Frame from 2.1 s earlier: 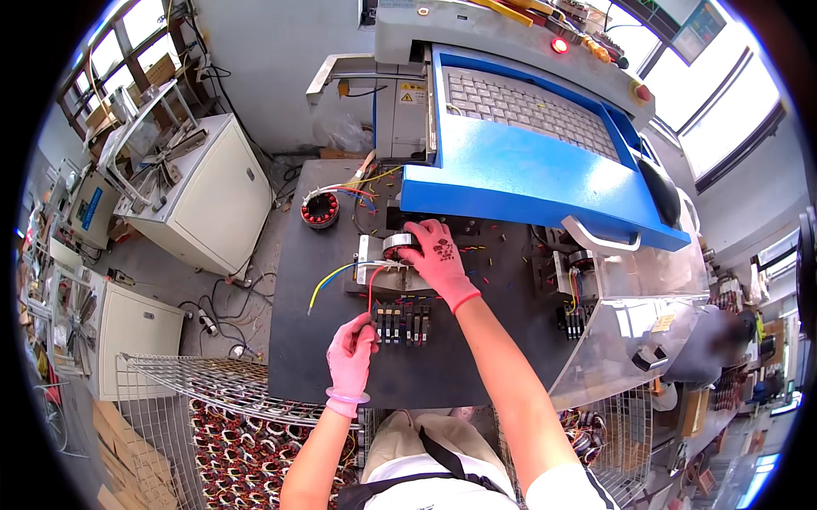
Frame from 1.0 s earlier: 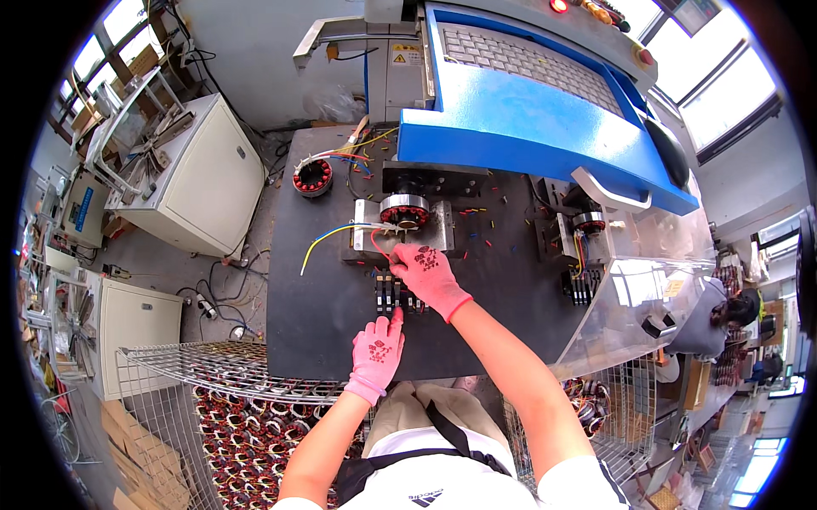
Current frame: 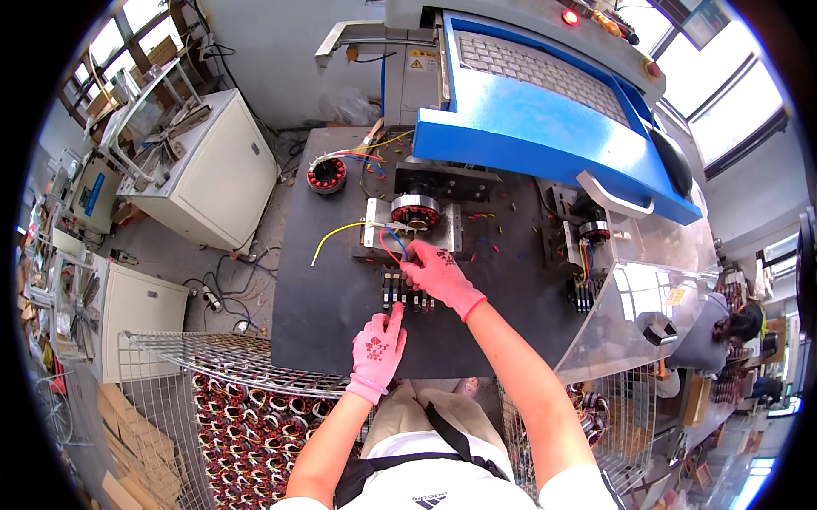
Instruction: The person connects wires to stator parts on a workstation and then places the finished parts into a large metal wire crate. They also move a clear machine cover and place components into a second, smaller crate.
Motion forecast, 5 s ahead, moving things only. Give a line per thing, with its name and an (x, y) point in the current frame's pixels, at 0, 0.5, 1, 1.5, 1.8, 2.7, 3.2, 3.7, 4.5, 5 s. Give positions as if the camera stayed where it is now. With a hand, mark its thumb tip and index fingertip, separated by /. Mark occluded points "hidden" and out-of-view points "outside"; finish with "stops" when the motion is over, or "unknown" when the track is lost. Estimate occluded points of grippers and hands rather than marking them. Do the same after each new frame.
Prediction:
clear machine cover with yellow label: (646, 283) (646, 283) (646, 283) (646, 283) (646, 283) (646, 283) (586, 265) (479, 263) (415, 282) (415, 282)
left hand: (401, 334)/(397, 305) (395, 327)/(388, 308) (338, 286)/(368, 295) (356, 290)/(352, 277) (396, 333)/(390, 301) (373, 324)/(356, 300) (389, 365)/(374, 355) (498, 414)/(488, 404) (576, 330)/(573, 309) (583, 332)/(576, 309)
right hand: (403, 266)/(407, 265) (396, 272)/(400, 267) (353, 245)/(347, 264) (355, 253)/(361, 264) (400, 270)/(401, 267) (449, 318)/(447, 298) (660, 346)/(642, 344) (554, 382)/(548, 376) (573, 288)/(586, 259) (591, 252)/(593, 227)

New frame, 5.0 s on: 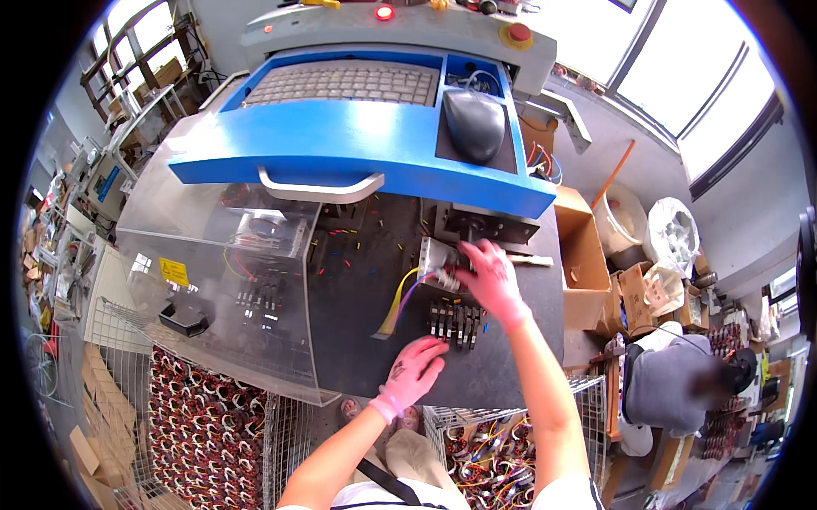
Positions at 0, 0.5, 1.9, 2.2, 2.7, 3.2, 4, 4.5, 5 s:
red-wound stator with colored leads: (470, 265) (375, 462) (260, 428) (268, 424) (255, 428) hidden hidden hidden hidden
red-wound stator with colored leads: hidden hidden hidden hidden hidden hidden (458, 471) (458, 490) outside
left hand: (442, 368)/(439, 340) (337, 445)/(389, 428) outside outside/(298, 508) outside (281, 496)/(285, 484) (449, 429)/(445, 409) (447, 438)/(443, 414) (319, 475)/(331, 490)
right hand: (461, 274)/(465, 244) (394, 406)/(385, 399) (269, 441)/(269, 435) (276, 436)/(274, 430) (264, 440)/(260, 431) (455, 446)/(461, 444) (465, 472)/(470, 472) (459, 491)/(460, 484) outside/(383, 494)

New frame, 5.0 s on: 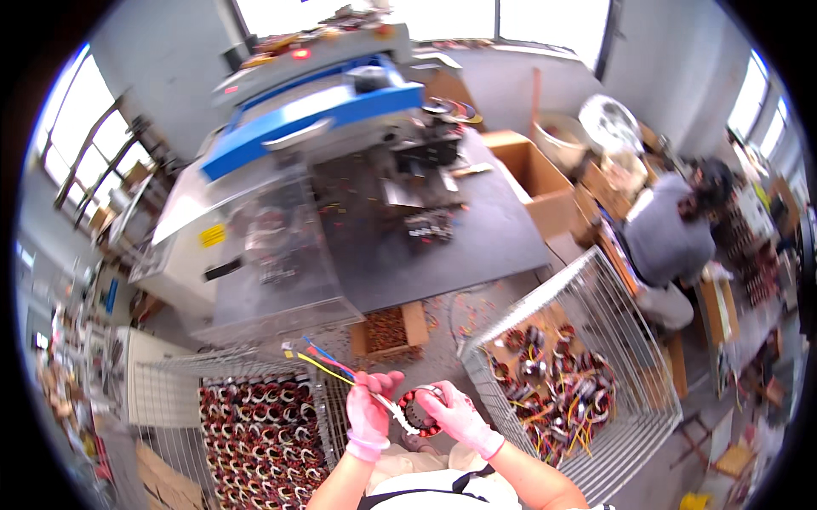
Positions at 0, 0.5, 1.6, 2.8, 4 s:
red-wound stator with colored leads: (421, 411) (423, 360) (475, 256) (469, 222) (414, 176)
left hand: (360, 374)/(376, 391) (297, 390)/(298, 391) (384, 229)/(394, 237) (404, 206)/(396, 206) (413, 229)/(407, 225)
right hand: (418, 399)/(430, 389) (425, 344)/(430, 335) (477, 254)/(475, 254) (474, 228)/(479, 218) (407, 209)/(413, 216)

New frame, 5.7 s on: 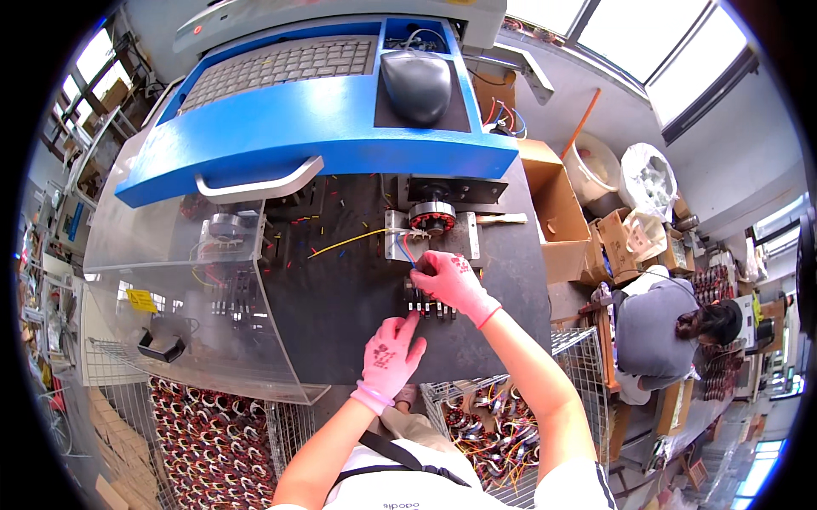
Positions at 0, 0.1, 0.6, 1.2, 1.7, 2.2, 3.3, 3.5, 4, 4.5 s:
red-wound stator with colored leads: (225, 227) (225, 227) (225, 227) (225, 227) (225, 227) (225, 227) (225, 227) (225, 227) (225, 227) (217, 267)
clear machine cover with yellow label: (179, 280) (179, 280) (179, 280) (179, 280) (179, 280) (179, 280) (443, 259) (473, 258) (496, 291) (496, 291)
left hand: (421, 341)/(415, 313) (418, 343)/(416, 312) (415, 327)/(405, 304) (392, 308)/(402, 297) (414, 347)/(409, 315) (405, 356)/(401, 333) (234, 367)/(224, 351) (237, 343)/(222, 321) (248, 332)/(243, 318) (223, 331)/(226, 309)
right hand: (415, 275)/(422, 276) (421, 278)/(425, 275) (420, 283)/(422, 277) (394, 268)/(391, 274) (416, 286)/(417, 280) (409, 290)/(411, 279) (592, 343)/(576, 345) (608, 343)/(609, 335) (204, 291)/(215, 265) (221, 259)/(221, 234)

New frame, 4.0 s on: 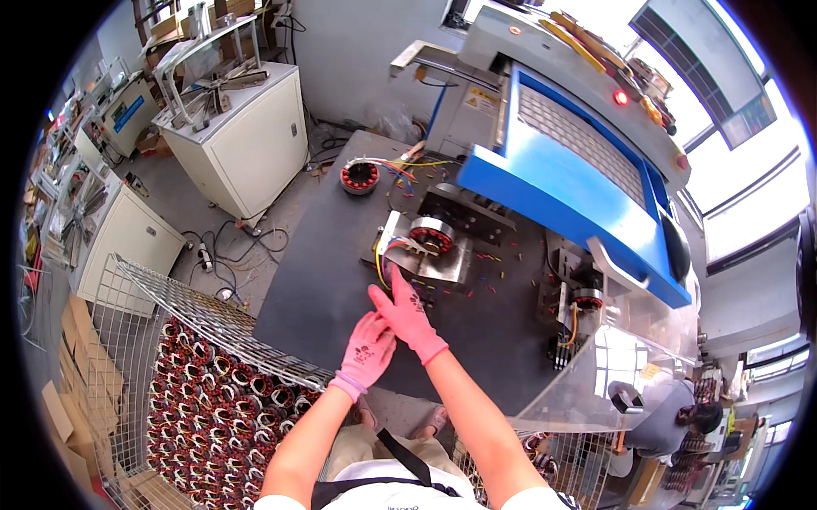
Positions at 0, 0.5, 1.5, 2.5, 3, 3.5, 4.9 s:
red-wound stator with colored leads: (431, 236) (410, 272) outside (226, 369) stops
left hand: (390, 342)/(393, 327) (386, 340)/(391, 315) (316, 502)/(342, 478) (320, 504)/(328, 491) (326, 493)/(328, 479) (324, 493)/(328, 479) (291, 482)/(294, 467)
right hand: (378, 289)/(393, 265) (415, 265)/(419, 239) (341, 507)/(335, 502) (238, 381)/(235, 374) (236, 376)/(233, 367) (231, 378)/(221, 363) (236, 376)/(221, 347)

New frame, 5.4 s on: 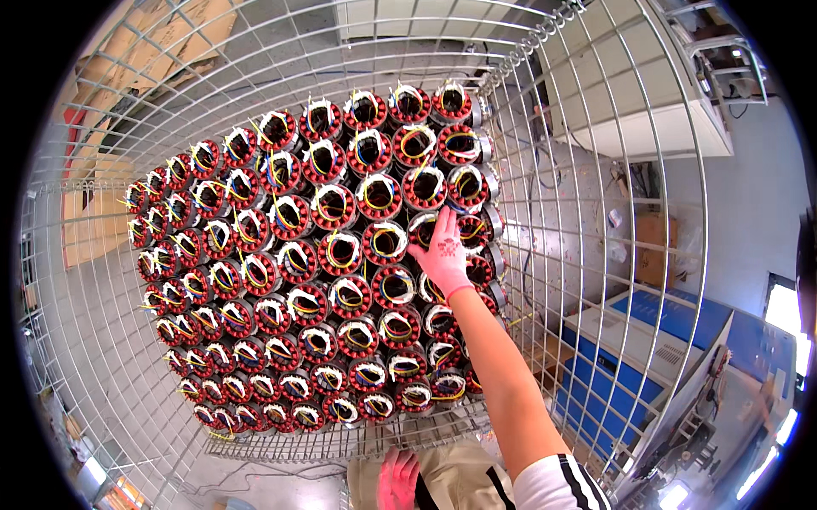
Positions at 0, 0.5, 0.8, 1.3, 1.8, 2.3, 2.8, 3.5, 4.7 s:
left hand: (392, 478)/(405, 457) (385, 476)/(398, 455) (388, 480)/(401, 459) (387, 484)/(402, 466) (392, 487)/(394, 468) (389, 494)/(391, 473) (414, 504)/(419, 490) outside outside
right hand: (411, 249)/(451, 209) (421, 263)/(447, 213) (422, 259)/(451, 214) (431, 250)/(434, 252) (437, 235)/(432, 235) (445, 257)/(438, 253) (476, 466)/(470, 454) outside/(436, 509) outside

